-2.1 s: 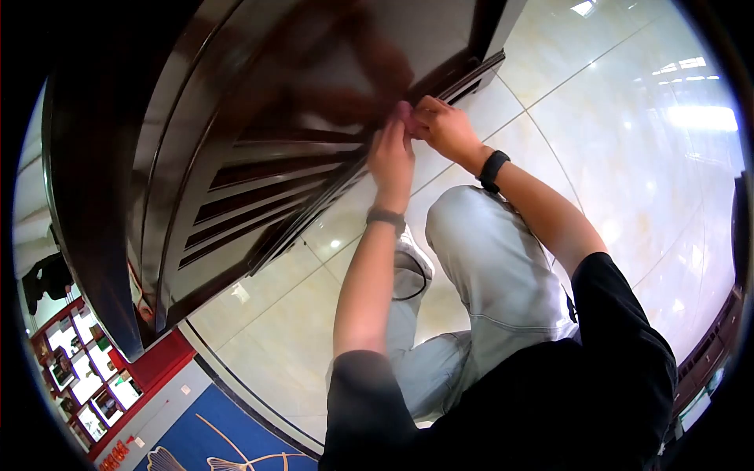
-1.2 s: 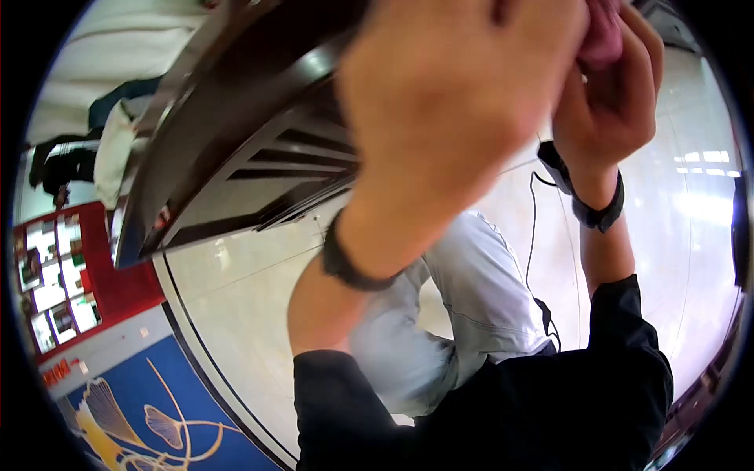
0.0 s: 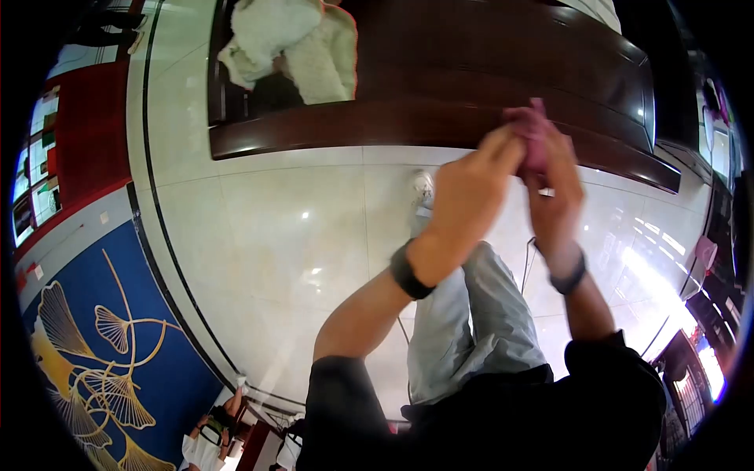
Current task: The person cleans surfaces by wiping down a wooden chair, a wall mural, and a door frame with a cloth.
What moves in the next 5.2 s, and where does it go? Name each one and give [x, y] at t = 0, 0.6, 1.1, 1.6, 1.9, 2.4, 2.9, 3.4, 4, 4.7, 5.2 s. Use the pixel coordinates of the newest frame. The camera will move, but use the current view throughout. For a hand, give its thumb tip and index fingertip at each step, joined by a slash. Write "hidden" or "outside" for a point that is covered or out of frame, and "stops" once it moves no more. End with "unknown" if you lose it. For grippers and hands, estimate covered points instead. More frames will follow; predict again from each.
pink cleaning cloth: [530, 137] [451, 126] [421, 121] [528, 142] [586, 163] [522, 313] [457, 366] [417, 381] [245, 391] [133, 371] [90, 356]
left hand: [504, 166]/[515, 145] [426, 144]/[434, 123] [402, 142]/[402, 124] [518, 159]/[521, 152] [576, 174]/[579, 169] [513, 320]/[515, 313] [449, 370]/[447, 365] [416, 384]/[407, 379] [246, 392]/[242, 391] [137, 373]/[134, 373] [93, 357]/[89, 359]
right hand: [527, 167]/[537, 132] [458, 155]/[459, 120] [438, 154]/[432, 117] [544, 177]/[542, 143] [589, 188]/[595, 165] [524, 321]/[527, 307] [458, 370]/[454, 361] [419, 384]/[415, 376] [253, 392]/[244, 385] [133, 372]/[130, 372] [90, 352]/[88, 356]

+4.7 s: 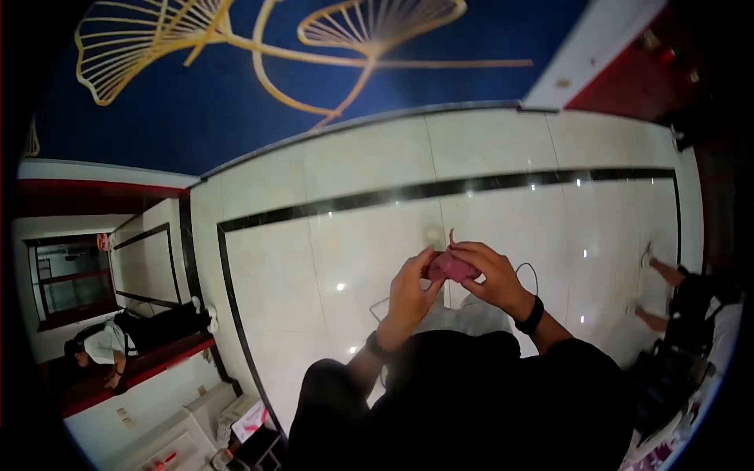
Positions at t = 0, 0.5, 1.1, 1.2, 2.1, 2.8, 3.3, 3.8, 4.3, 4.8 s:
pink cleaning cloth: [452, 266] outside outside outside outside outside outside outside outside [251, 13]
left hand: [446, 284]/[437, 260] outside outside outside outside outside outside outside outside [243, 21]/[240, 10]
right hand: [462, 281]/[455, 257] outside outside outside outside outside outside outside outside [264, 15]/[254, 8]

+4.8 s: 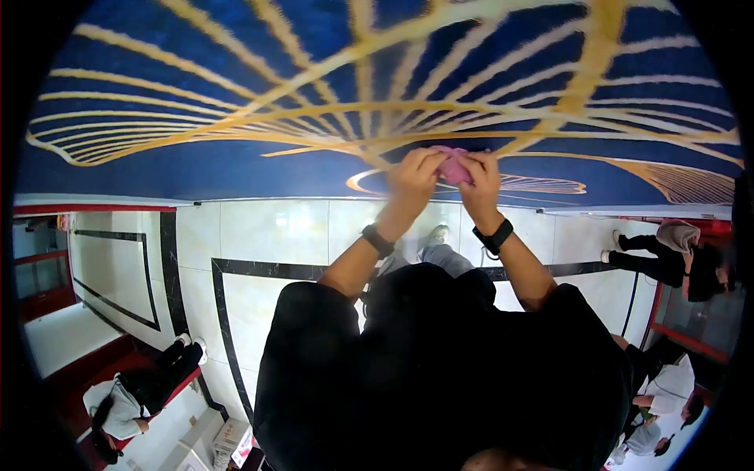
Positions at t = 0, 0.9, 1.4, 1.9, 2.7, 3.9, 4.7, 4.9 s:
pink cleaning cloth: [454, 165] [445, 158] [504, 135] [513, 144] [433, 154] [260, 153] [271, 153] [255, 143]
left hand: [435, 169]/[446, 154] [422, 163]/[435, 143] [466, 137]/[496, 116] [479, 147]/[505, 122] [404, 158]/[423, 139] [243, 158]/[239, 139] [256, 162]/[250, 145] [240, 150]/[230, 134]
right hand: [464, 175]/[459, 156] [455, 168]/[453, 147] [504, 142]/[516, 122] [517, 155]/[526, 128] [444, 157]/[438, 139] [285, 157]/[260, 142] [295, 160]/[275, 143] [283, 148]/[256, 130]

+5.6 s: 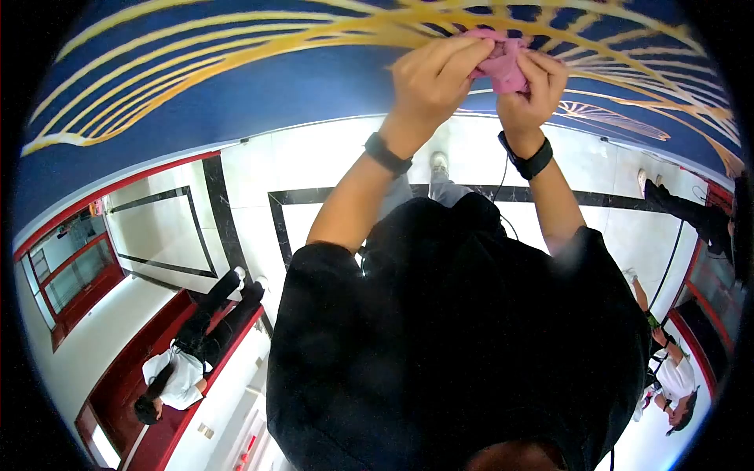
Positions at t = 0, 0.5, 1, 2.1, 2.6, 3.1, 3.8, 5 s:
pink cleaning cloth: [502, 61] [346, 75] [151, 94] [231, 103] [212, 101] [253, 106] [99, 166] [99, 171]
left hand: [469, 58]/[486, 41] [320, 82]/[320, 64] [142, 99]/[114, 101] [218, 105]/[207, 96] [196, 97]/[177, 85] [242, 114]/[237, 100] [103, 165]/[88, 167] [102, 171]/[90, 173]
right hand: [507, 65]/[511, 48] [370, 79]/[350, 62] [187, 78]/[148, 75] [248, 99]/[234, 93] [240, 81]/[209, 76] [271, 105]/[252, 96] [108, 159]/[90, 164] [112, 166]/[93, 170]

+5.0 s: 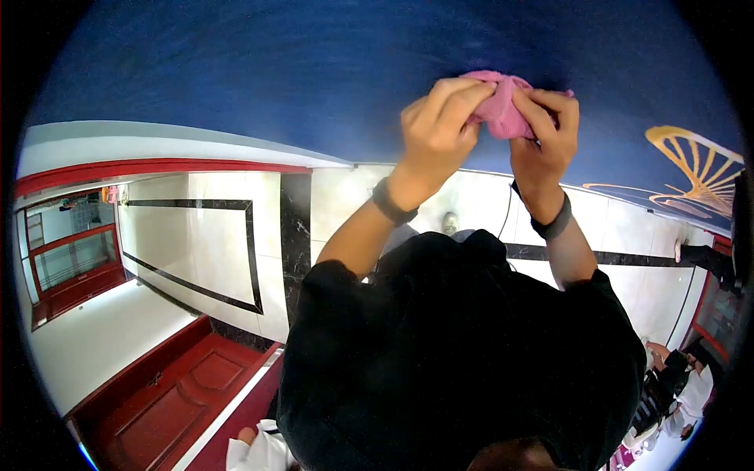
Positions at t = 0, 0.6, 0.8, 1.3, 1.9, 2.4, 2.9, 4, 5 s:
pink cleaning cloth: [503, 105] [228, 124] [175, 133] [192, 142] [157, 147] [183, 151] [179, 163] [157, 181] [143, 182]
left hand: [472, 105]/[489, 86] [222, 130]/[213, 116] [170, 145]/[158, 131] [193, 155]/[181, 142] [161, 151]/[146, 145] [187, 155]/[174, 148] [182, 166]/[174, 156] [158, 187]/[151, 177] [145, 184]/[140, 177]
right hand: [517, 122]/[509, 91] [245, 127]/[224, 116] [190, 136]/[169, 126] [203, 143]/[184, 134] [166, 150]/[145, 139] [190, 154]/[171, 147] [187, 166]/[174, 157] [165, 183]/[153, 176] [148, 187]/[138, 181]

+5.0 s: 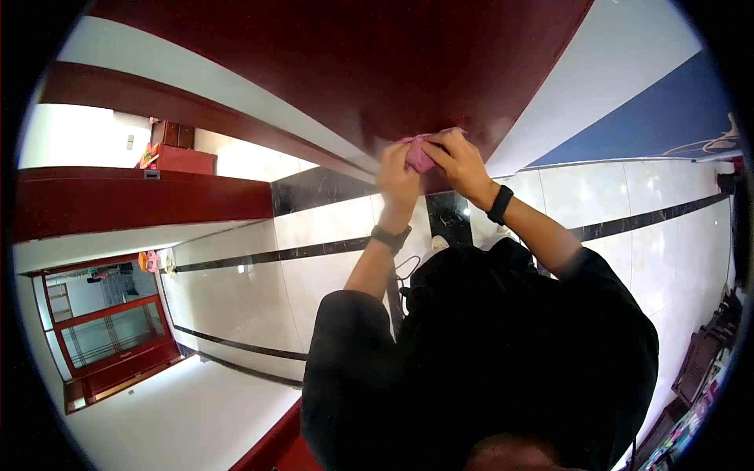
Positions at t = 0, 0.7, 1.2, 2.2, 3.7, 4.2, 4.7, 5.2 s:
pink cleaning cloth: [421, 153] [413, 165] [338, 92] [427, 67] [473, 167] [508, 124] [495, 144] [389, 153]
left hand: [410, 162]/[409, 144] [397, 172]/[404, 157] [306, 100]/[288, 76] [390, 79]/[388, 45] [460, 170]/[465, 161] [487, 128]/[501, 109] [479, 147]/[488, 133] [376, 164]/[373, 143]
right hand: [438, 162]/[423, 145] [424, 171]/[416, 156] [363, 89]/[332, 65] [447, 74]/[435, 45] [478, 172]/[477, 162] [518, 132]/[516, 110] [505, 151]/[501, 133] [404, 160]/[394, 143]

